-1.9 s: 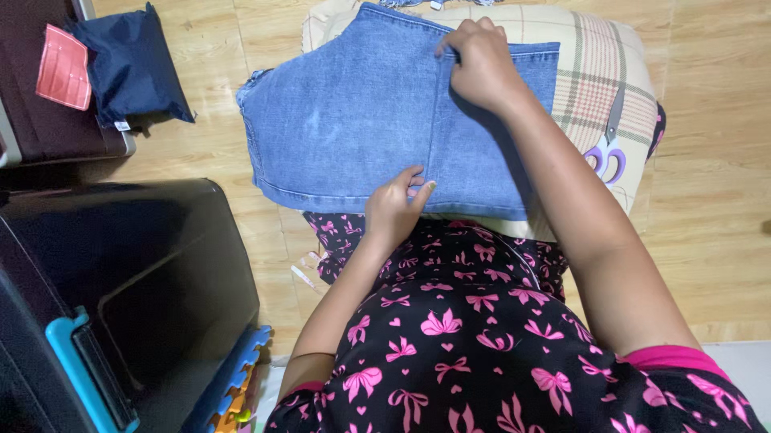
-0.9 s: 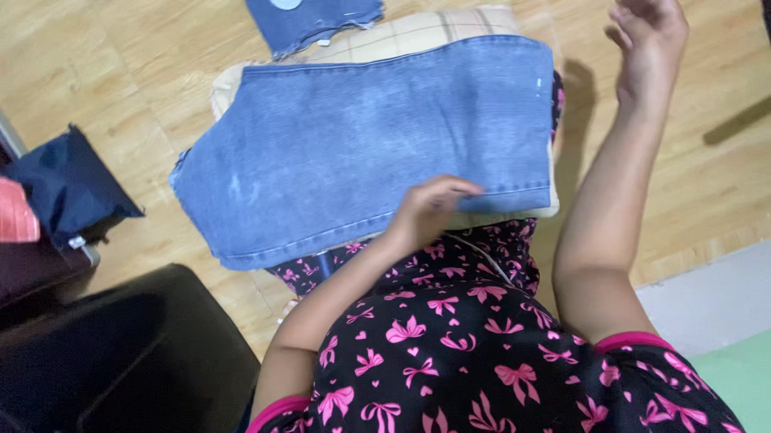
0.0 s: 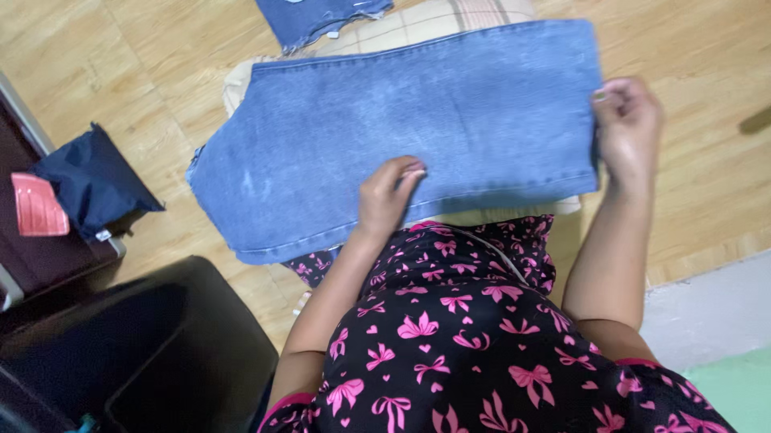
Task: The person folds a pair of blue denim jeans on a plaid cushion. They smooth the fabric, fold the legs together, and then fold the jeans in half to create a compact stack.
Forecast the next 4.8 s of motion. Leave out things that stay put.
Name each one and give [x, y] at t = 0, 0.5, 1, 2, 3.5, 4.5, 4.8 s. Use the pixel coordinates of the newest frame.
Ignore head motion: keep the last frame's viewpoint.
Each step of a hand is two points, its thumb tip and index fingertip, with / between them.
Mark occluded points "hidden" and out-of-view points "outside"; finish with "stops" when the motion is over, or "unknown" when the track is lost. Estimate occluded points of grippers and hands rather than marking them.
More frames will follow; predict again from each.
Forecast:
left hand: [419, 169]/[415, 160] [206, 199]/[204, 208] [227, 234]/[246, 219] [243, 237]/[250, 217] [258, 222]/[249, 209] [261, 222]/[248, 211] [262, 225]/[257, 210]
right hand: [594, 99]/[596, 98] [581, 111]/[608, 69] [394, 156]/[403, 106] [388, 152]/[395, 107] stops

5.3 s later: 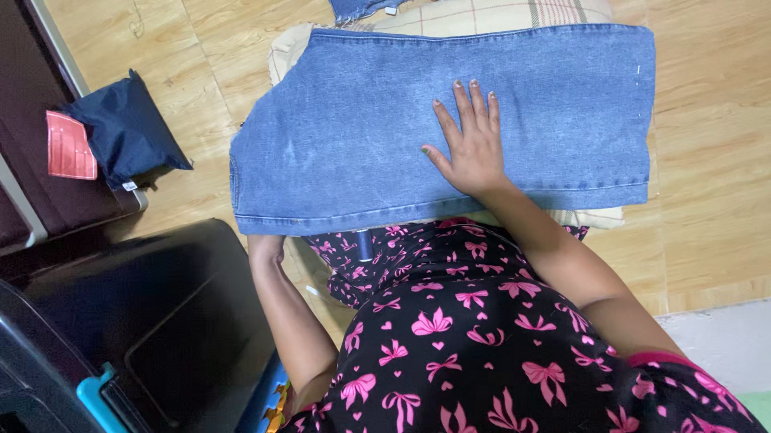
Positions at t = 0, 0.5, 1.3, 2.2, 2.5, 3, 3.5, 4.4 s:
left hand: [285, 199]/[274, 186] [253, 213]/[264, 194] [246, 195]/[264, 180] [230, 121]/[261, 86] [349, 94]/[346, 81] [331, 44]/[331, 36] [330, 7]/[321, 32] [223, 44]/[216, 22]
right hand: [425, 149]/[437, 103] [427, 148]/[436, 104] [430, 150]/[436, 108] [431, 151]/[437, 108] [433, 150]/[440, 108] [456, 62]/[458, 38] [478, 27]/[492, 23] [479, 28]/[485, 23]

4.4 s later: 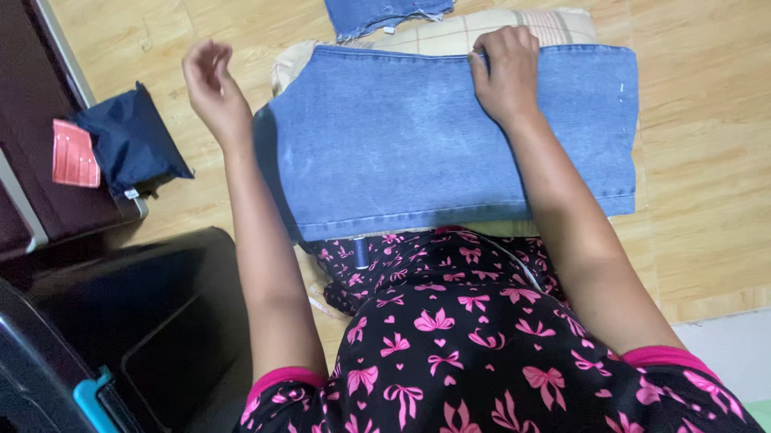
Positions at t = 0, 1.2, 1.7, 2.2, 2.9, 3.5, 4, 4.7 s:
left hand: [224, 66]/[218, 45] [203, 173]/[188, 162] [220, 173]/[198, 169] [219, 173]/[206, 161] [210, 181]/[209, 176] [224, 214]/[245, 201] [237, 203]/[251, 189] [230, 205]/[241, 188]
right hand: [475, 58]/[480, 54] [464, 70]/[475, 61] [465, 69]/[477, 60] [464, 69]/[474, 60] [466, 69]/[476, 60] [468, 67]/[478, 57] [396, 151]/[408, 103] [651, 140]/[650, 127]

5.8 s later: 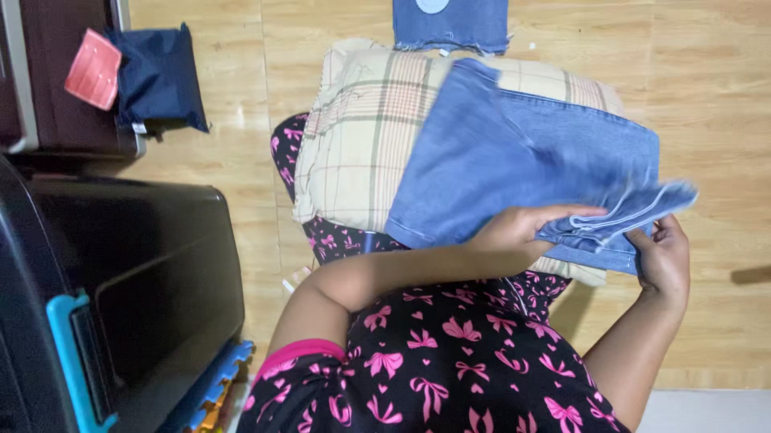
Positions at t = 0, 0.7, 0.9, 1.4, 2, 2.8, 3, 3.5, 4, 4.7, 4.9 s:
blue denim jeans: [524, 168] [482, 193] [478, 189] [484, 192] [493, 197] stops
sewing needle with thread: hidden hidden hidden hidden hidden hidden hidden hidden hidden [442, 167] [456, 186]
left hand: [569, 241]/[604, 209] [290, 275]/[291, 231] [288, 276]/[291, 245] [290, 284]/[303, 272] [348, 121]/[336, 120] [310, 136]/[317, 135] [300, 158]/[299, 141] [315, 140]/[326, 136] [339, 149]/[345, 147] [410, 166]/[415, 151] [425, 183]/[429, 161]
right hand: [625, 225]/[633, 211] [668, 233]/[692, 224] [649, 190]/[692, 167] [424, 164]/[411, 142] [404, 134]/[403, 128] [374, 89]/[370, 82] [377, 89]/[373, 81] [382, 104]/[370, 90] [370, 166]/[366, 167] [455, 165]/[443, 160] [467, 186]/[453, 182]

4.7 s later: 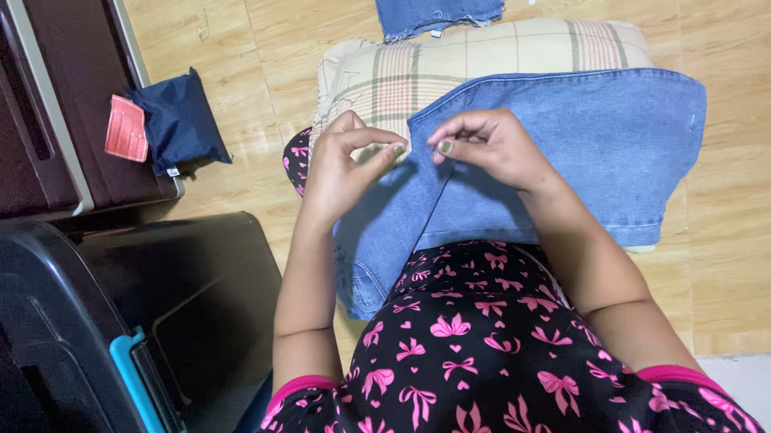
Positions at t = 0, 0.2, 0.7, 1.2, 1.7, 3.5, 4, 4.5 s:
sewing needle with thread: [431, 149] [445, 167] [444, 162] [453, 172] [455, 178] hidden hidden hidden
left hand: [396, 155]/[398, 140] [413, 169]/[412, 147] [428, 182]/[426, 164] [446, 200]/[445, 180] [452, 196]/[450, 182] [327, 199]/[328, 196] [256, 177]/[261, 170] [233, 191]/[240, 192]
right hand: [443, 145]/[432, 142] [456, 165]/[441, 163] [461, 160]/[458, 156] [477, 162]/[478, 158] [476, 171]/[478, 164] [634, 3]/[628, 19] unknown

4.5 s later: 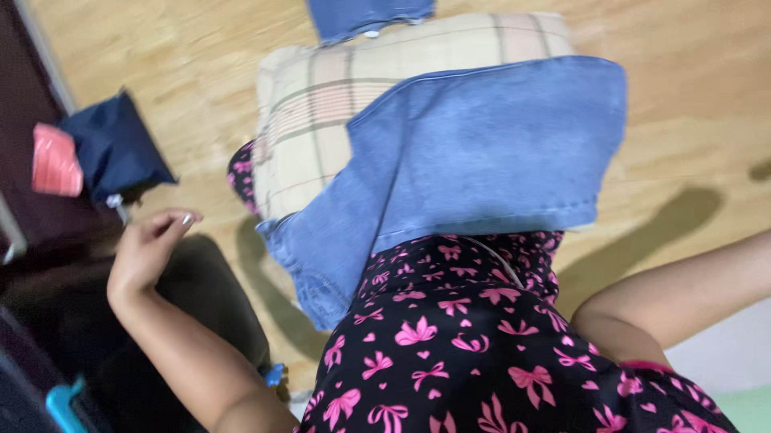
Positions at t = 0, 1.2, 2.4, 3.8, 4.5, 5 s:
blue denim jeans: [446, 166] [470, 168] [466, 169] [460, 160] [484, 160] [486, 162]
left hand: [187, 221]/[196, 220] [369, 124]/[368, 121] [419, 150]/[404, 160] [424, 141]/[417, 146] [432, 143]/[425, 149] [428, 141]/[418, 148]
right hand: outside [612, 215]/[604, 220] [555, 6]/[542, 10] [498, 33]/[495, 28] [730, 218]/[730, 219] [602, 128]/[606, 123]

